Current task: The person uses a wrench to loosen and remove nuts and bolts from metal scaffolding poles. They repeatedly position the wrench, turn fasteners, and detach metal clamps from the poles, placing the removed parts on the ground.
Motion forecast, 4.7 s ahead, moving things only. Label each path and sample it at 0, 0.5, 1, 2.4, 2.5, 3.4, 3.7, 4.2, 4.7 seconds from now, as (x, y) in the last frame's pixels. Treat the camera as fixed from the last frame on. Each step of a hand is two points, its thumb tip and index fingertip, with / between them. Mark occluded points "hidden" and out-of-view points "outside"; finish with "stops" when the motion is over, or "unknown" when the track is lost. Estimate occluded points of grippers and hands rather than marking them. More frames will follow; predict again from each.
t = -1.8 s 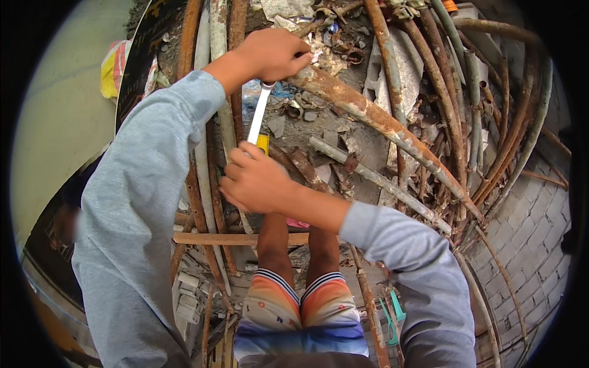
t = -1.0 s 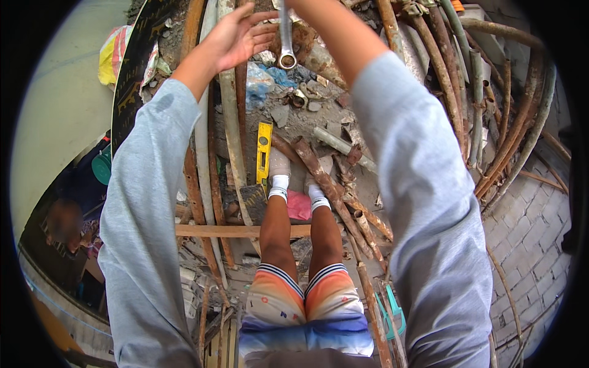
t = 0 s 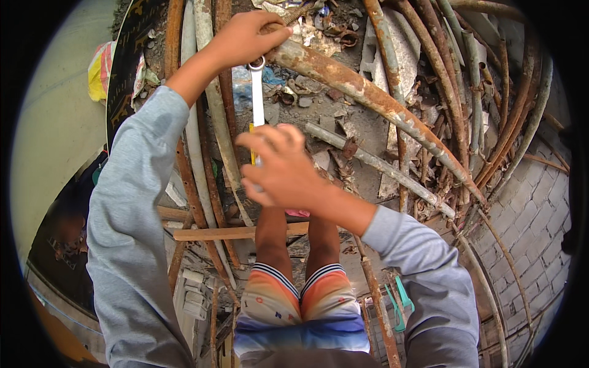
silver combination wrench: (258, 109) (317, 30) (251, 44) (293, 104) (313, 83) (217, 74) (223, 86) (241, 109) (238, 113)
rusty brown scaffold clamp: (273, 44) (262, 36) hidden (277, 51) (271, 46) (263, 39) (280, 52) (293, 52) (277, 51)
left hand: (292, 32)/(282, 30) outside/(281, 6) outside (293, 42)/(287, 31) (299, 30)/(291, 34) (273, 8)/(266, 10) (306, 26)/(294, 27) (303, 24)/(295, 26) (286, 20)/(279, 23)
right hand: (250, 181)/(258, 172) (366, 19)/(370, 2) outside (302, 135)/(302, 131) (342, 107)/(345, 99) (158, 122)/(160, 104) (157, 129)/(157, 98) (208, 180)/(218, 157) (215, 157)/(230, 132)

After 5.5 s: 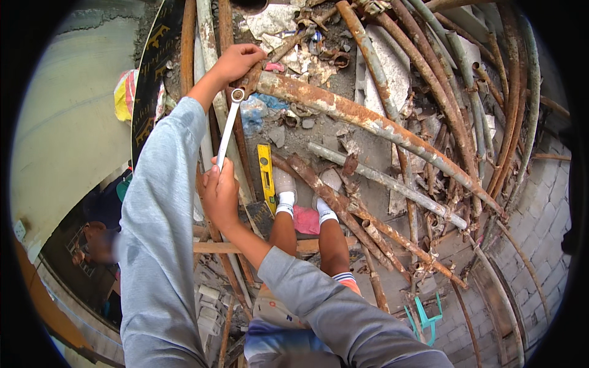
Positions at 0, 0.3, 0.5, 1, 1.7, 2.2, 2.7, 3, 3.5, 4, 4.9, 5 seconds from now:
silver combination wrench: (226, 134) (248, 147) (268, 139) (305, 165) (372, 188) (370, 256) (352, 280) (355, 284) (391, 287) (396, 291) (395, 299) (384, 309)
long rusty scaffolding pole: (396, 132) (396, 132) (396, 132) (396, 132) (396, 132) (396, 132) (458, 178) (466, 191) (478, 186) (464, 171) (469, 190) (467, 187)
rusty brown scaffold clamp: (251, 80) (250, 88) (258, 72) (294, 129) (248, 120) hidden hidden hidden hidden hidden hidden hidden
left hand: (264, 55)/(263, 60) (256, 59)/(255, 67) (256, 50)/(262, 54) (274, 126)/(276, 146) (261, 123)/(262, 127) (342, 167)/(344, 162) (364, 141)/(373, 123) (375, 162)/(380, 146) (385, 170)/(377, 158) (351, 146)/(358, 124) (433, 182)/(443, 166) (431, 177)/(439, 164)
right hand: (217, 167)/(217, 164) (243, 168)/(243, 178) (264, 152)/(265, 167) (302, 178)/(300, 192) (362, 204)/(357, 217) (362, 264)/(352, 274) (344, 288)/(336, 292) (349, 292)/(340, 293) (384, 295)/(374, 295) (389, 298)/(380, 299) (392, 304)/(383, 306) (382, 313)/(373, 315)

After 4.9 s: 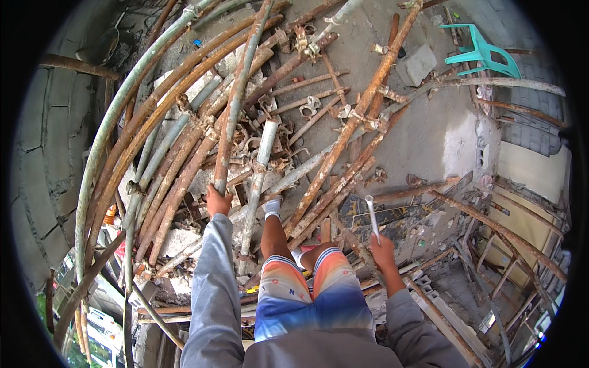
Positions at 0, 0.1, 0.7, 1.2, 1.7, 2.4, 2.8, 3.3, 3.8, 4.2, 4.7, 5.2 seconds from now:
silver combination wrench: (374, 221) (387, 230) (393, 165) (391, 92) outside outside outside outside outside outside outside hidden
long rusty scaffolding pole: (237, 97) (238, 97) (257, 76) (256, 55) (251, 55) (222, 55) (221, 52) (243, 30) (248, 11) stops
left hand: (231, 194)/(213, 188) (229, 194)/(214, 188) (230, 173)/(216, 165) (262, 70)/(247, 62) (257, 58)/(244, 55) (223, 69)/(213, 67) (217, 69)/(208, 65) (229, 41)/(221, 40) (197, 23)/(195, 27) outside unknown
right hand: (372, 234)/(371, 244) (383, 243)/(382, 252) (370, 265)/(372, 268) (396, 106)/(400, 120) outside outside outside outside outside/(363, 8) outside/(380, 0) outside unknown

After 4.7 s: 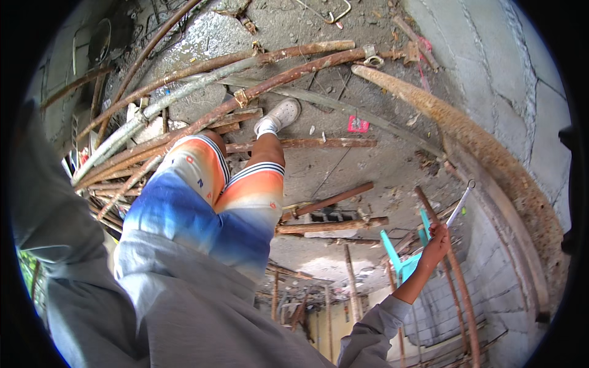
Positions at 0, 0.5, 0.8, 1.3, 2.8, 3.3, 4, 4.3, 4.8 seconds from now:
silver combination wrench: (458, 207) (396, 96) (431, 70) (445, 67) (262, 106) (254, 111) (261, 100) (262, 79) (245, 75)
long rusty scaffolding pole: (204, 121) (204, 121) (204, 121) (208, 122) (267, 69) (273, 62) (232, 88) stops
right hand: (440, 223)/(428, 227) (425, 140)/(439, 152) (450, 101)/(462, 115) (459, 95)/(475, 109) (278, 111)/(264, 105) (265, 118)/(259, 108) (281, 104)/(267, 99) (264, 70)/(270, 65) (231, 64)/(238, 57)

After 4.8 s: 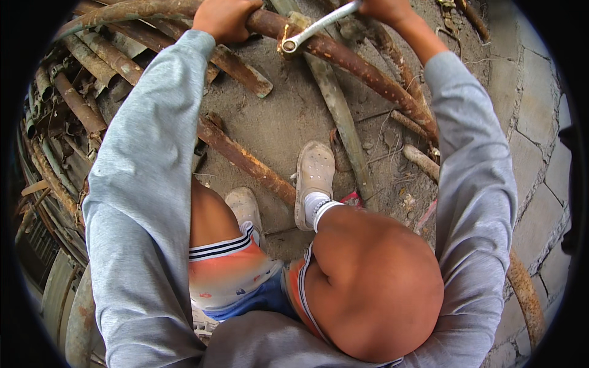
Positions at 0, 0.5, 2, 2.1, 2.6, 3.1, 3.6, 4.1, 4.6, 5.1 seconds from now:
silver combination wrench: (327, 20) (310, 11) (338, 60) (346, 37) (253, 42) (294, 80) (305, 87) (349, 52) (297, 11) (254, 75)
long rusty scaffolding pole: (264, 22) (262, 22) (248, 17) (251, 18) (257, 25) (247, 13) (242, 18) (244, 12) (252, 14) (246, 17)
left hand: (247, 29)/(247, 16) (249, 28)/(247, 15) (196, 19)/(201, 0) (196, 18)/(200, 0) (191, 18)/(194, 2) (206, 14)/(201, 3) (191, 25)/(189, 11) (204, 15)/(202, 3) (200, 18)/(200, 2) (197, 22)/(193, 7)
right hand: outside outside (384, 82)/(390, 72) (393, 40)/(399, 30) (179, 60)/(169, 48) (269, 147)/(277, 139) (311, 128)/(315, 124) (377, 69)/(383, 57) outside (202, 133)/(214, 116)

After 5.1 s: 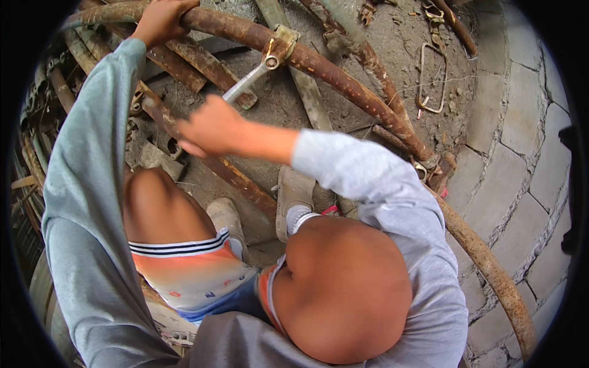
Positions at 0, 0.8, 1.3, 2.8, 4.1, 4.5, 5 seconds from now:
silver combination wrench: (239, 87) (318, 88) (260, 48) (258, 108) (280, 98) (271, 120) (288, 146)
long rusty scaffolding pole: (235, 29) (233, 30) (231, 41) (238, 36) (243, 34) (248, 35) (286, 55)
brass-colored scaffold clamp: (281, 46) (281, 48) (271, 62) (274, 50) (280, 50) (282, 51) (277, 86)
left hand: (188, 31)/(186, 15) (188, 31)/(186, 16) (223, 39)/(228, 23) (209, 34)/(232, 18) (215, 35)/(232, 19) (212, 34)/(230, 20) (242, 52)/(259, 30)
right hand: (186, 144)/(198, 126) (340, 112)/(349, 97) outside (250, 168)/(247, 156) (286, 131)/(284, 112) (287, 132)/(289, 138) (295, 163)/(297, 168)

